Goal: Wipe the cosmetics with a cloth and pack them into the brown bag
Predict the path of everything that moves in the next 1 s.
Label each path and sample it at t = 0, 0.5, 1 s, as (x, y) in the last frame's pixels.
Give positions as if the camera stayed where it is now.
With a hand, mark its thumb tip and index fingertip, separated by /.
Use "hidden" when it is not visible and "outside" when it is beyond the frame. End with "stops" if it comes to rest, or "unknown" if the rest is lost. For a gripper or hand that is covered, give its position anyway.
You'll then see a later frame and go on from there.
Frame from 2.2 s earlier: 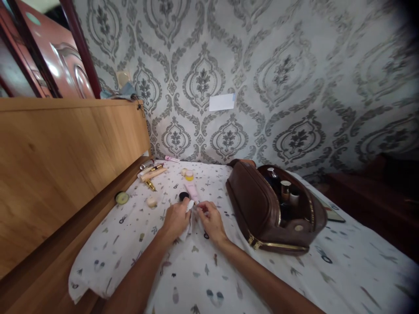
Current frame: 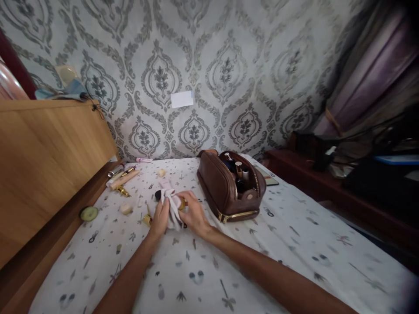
left hand: (166, 195)/(172, 192) (166, 196)/(175, 192) (181, 202)/(184, 196)
right hand: (177, 208)/(174, 197) (186, 200)/(182, 195) (186, 204)/(184, 205)

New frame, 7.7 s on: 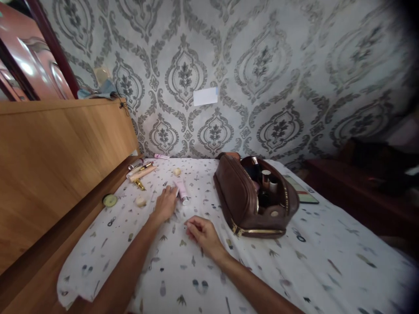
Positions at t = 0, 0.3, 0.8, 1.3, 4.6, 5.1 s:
white cloth: (177, 202) (182, 220) (197, 213) (193, 216) hidden (192, 218)
small round black jar: (184, 200) (185, 203) (192, 206) (199, 209) hidden hidden
left hand: (176, 197)/(179, 191) (188, 203)/(192, 194) (196, 215)/(201, 204) (194, 211)/(198, 200) unknown
right hand: (184, 223)/(187, 230) (198, 210)/(193, 205) (200, 212)/(196, 212) (201, 213)/(201, 207) (247, 151)/(252, 158) (198, 224)/(195, 222)

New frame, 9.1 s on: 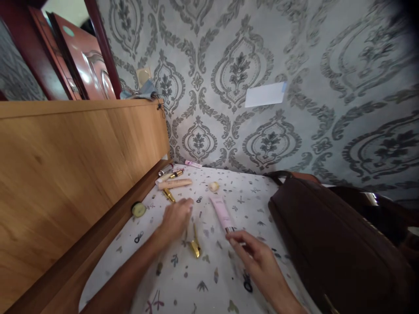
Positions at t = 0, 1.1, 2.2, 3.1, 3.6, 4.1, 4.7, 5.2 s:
white cloth: hidden hidden hidden (189, 223) (217, 248) (241, 252) (217, 254) hidden
white and pink patterned tube: (193, 164) (190, 163) (191, 165) (209, 214) (231, 273) (265, 308) (260, 301) (262, 293)
right hand: (230, 238)/(225, 241) (195, 169)/(197, 166) (195, 165)/(197, 164) (224, 214)/(229, 224) (240, 263)/(242, 275) (270, 305)/(252, 296) (271, 311)/(255, 293) (268, 311)/(251, 290)

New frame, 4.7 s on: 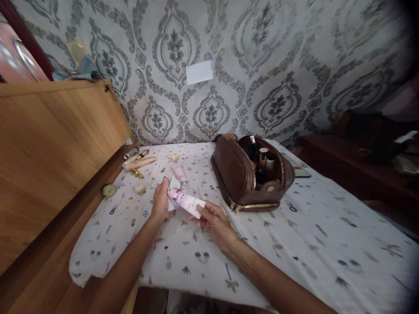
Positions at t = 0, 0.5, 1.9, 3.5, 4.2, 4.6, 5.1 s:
white cloth: (170, 194) hidden (191, 199) (188, 201) (186, 204) (174, 192) (179, 192)
white and pink patterned tube: (186, 201) (189, 199) (197, 212) (200, 199) (197, 194) (183, 197) (183, 197)
left hand: (168, 176)/(174, 187) (175, 181)/(195, 189) (198, 202)/(196, 207) (195, 215)/(194, 207) (190, 195)/(189, 208) (176, 193)/(177, 194) (177, 196)/(181, 187)
right hand: (194, 206)/(191, 205) (193, 206)/(189, 204) (202, 201)/(204, 202) (197, 212)/(197, 204) (191, 208)/(197, 201) (179, 204)/(181, 201) (177, 199)/(180, 199)

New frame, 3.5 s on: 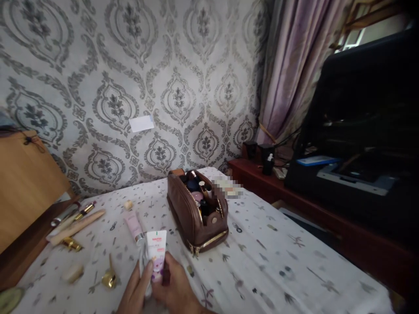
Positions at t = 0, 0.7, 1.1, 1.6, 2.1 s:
white cloth: (143, 262) (134, 273) (117, 262) (128, 255) hidden
white and pink patterned tube: (156, 253) (149, 251) (132, 262) (135, 261) (134, 265)
left hand: (152, 281)/(152, 267) (139, 257)/(139, 278) (121, 261)/(121, 263) (126, 263)/(131, 246) (127, 269)/(127, 259)
right hand: (151, 278)/(151, 265) (141, 278)/(151, 260) (127, 275)/(132, 268) (125, 268)/(131, 265) (116, 231)/(119, 233)

